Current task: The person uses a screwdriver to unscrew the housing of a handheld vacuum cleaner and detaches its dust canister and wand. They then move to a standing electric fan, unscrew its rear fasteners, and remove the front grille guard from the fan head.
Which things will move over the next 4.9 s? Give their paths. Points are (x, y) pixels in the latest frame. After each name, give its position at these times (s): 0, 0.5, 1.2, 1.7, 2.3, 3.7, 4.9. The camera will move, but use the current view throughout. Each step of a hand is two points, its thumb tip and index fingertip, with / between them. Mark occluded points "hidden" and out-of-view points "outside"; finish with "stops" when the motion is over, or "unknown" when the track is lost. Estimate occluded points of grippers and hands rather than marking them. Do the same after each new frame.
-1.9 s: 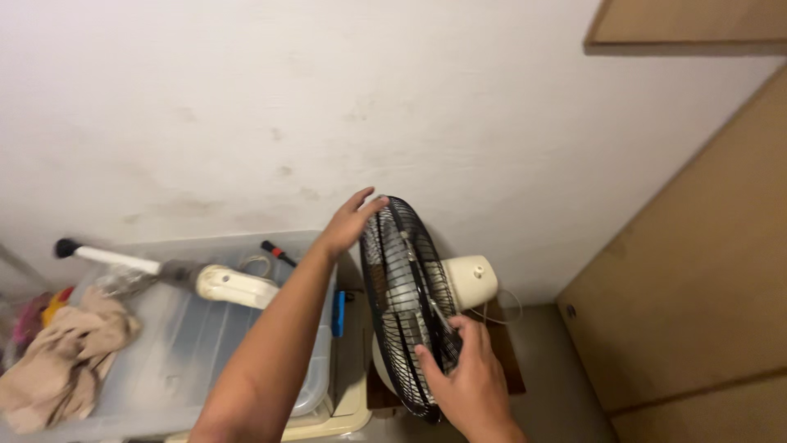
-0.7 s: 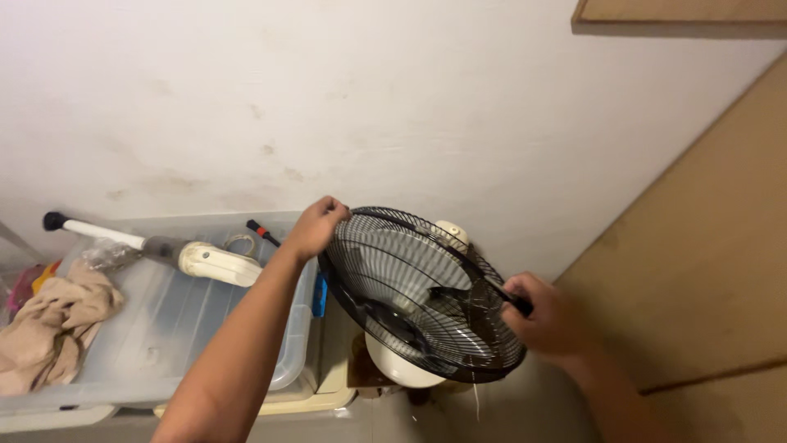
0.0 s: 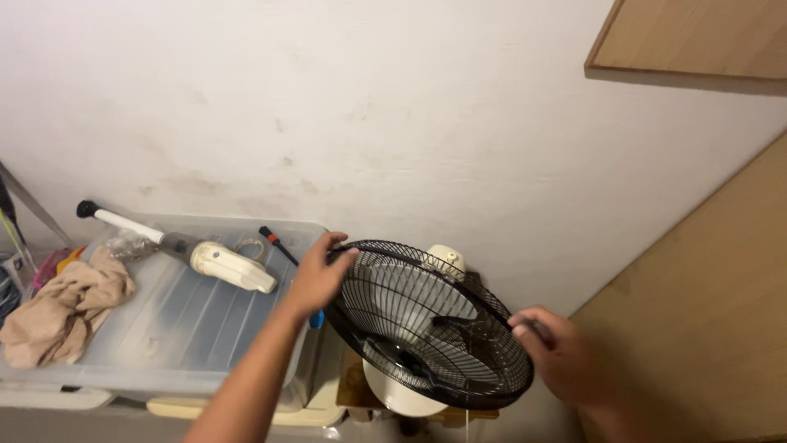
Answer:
black-handled screwdriver: (529, 325) (455, 263) (407, 264) (408, 268) (408, 267) (418, 274) (415, 273)
left hand: (357, 248)/(347, 236) (430, 276)/(441, 272) (393, 266)/(400, 257) (394, 268)/(403, 262) (394, 271)/(403, 263) (412, 276)/(417, 272) (405, 281)/(408, 268)
right hand: (520, 333)/(517, 321) (460, 269)/(453, 251) (455, 293)/(458, 278) (454, 296)/(461, 283) (455, 297)/(459, 284) (428, 286)/(436, 284) (428, 284)/(437, 283)

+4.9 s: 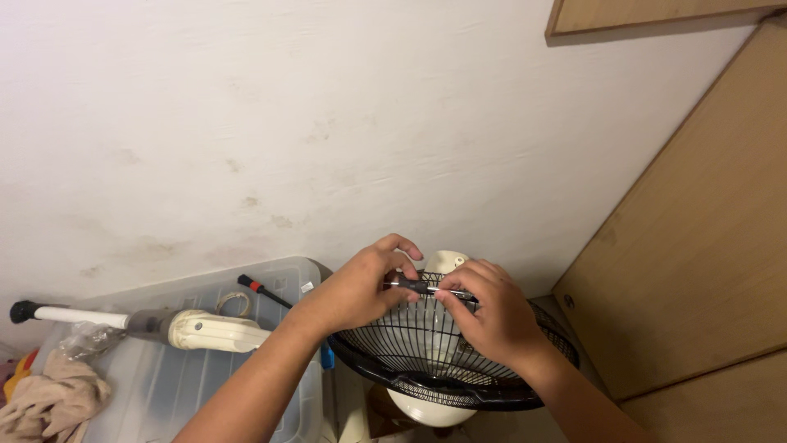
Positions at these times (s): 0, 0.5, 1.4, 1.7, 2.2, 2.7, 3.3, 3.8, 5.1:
left hand: (416, 299)/(413, 284) (422, 294)/(422, 286) (421, 304)/(414, 281) (425, 303)/(420, 285) (418, 300)/(416, 279) (418, 295)/(418, 282) (418, 298)/(415, 276) (415, 292)/(412, 273) (402, 279)/(399, 267)
right hand: (440, 295)/(448, 291) (442, 292)/(447, 290) (439, 294)/(448, 293) (439, 297)/(448, 292) (441, 293)/(446, 289) (443, 292)/(449, 287) (444, 291)/(449, 283) (439, 288)/(445, 281) (464, 283)/(468, 268)

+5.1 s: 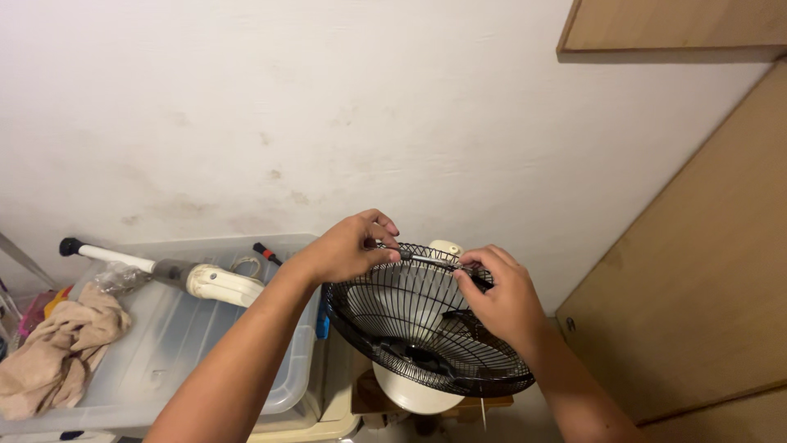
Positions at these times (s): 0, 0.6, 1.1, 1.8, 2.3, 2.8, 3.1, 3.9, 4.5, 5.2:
black-handled screwdriver: (408, 256) (404, 258) (406, 258) (364, 237) (271, 353) (276, 347) stops
left hand: (400, 262)/(399, 251) (395, 268)/(392, 251) (400, 266)/(399, 253) (354, 249)/(354, 244) (281, 343)/(272, 347) (335, 311)/(322, 302) (398, 301)/(379, 283) (411, 297)/(376, 277) (409, 304)/(376, 281) (394, 308)/(363, 288)
right hand: (456, 272)/(461, 258) (454, 274)/(458, 266) (455, 272)/(457, 267) (459, 267)/(461, 259) (471, 264)/(474, 262) (467, 275)/(469, 269) (462, 273)/(465, 268) (454, 278)/(459, 265) (455, 269)/(457, 266) (526, 375)/(537, 366)

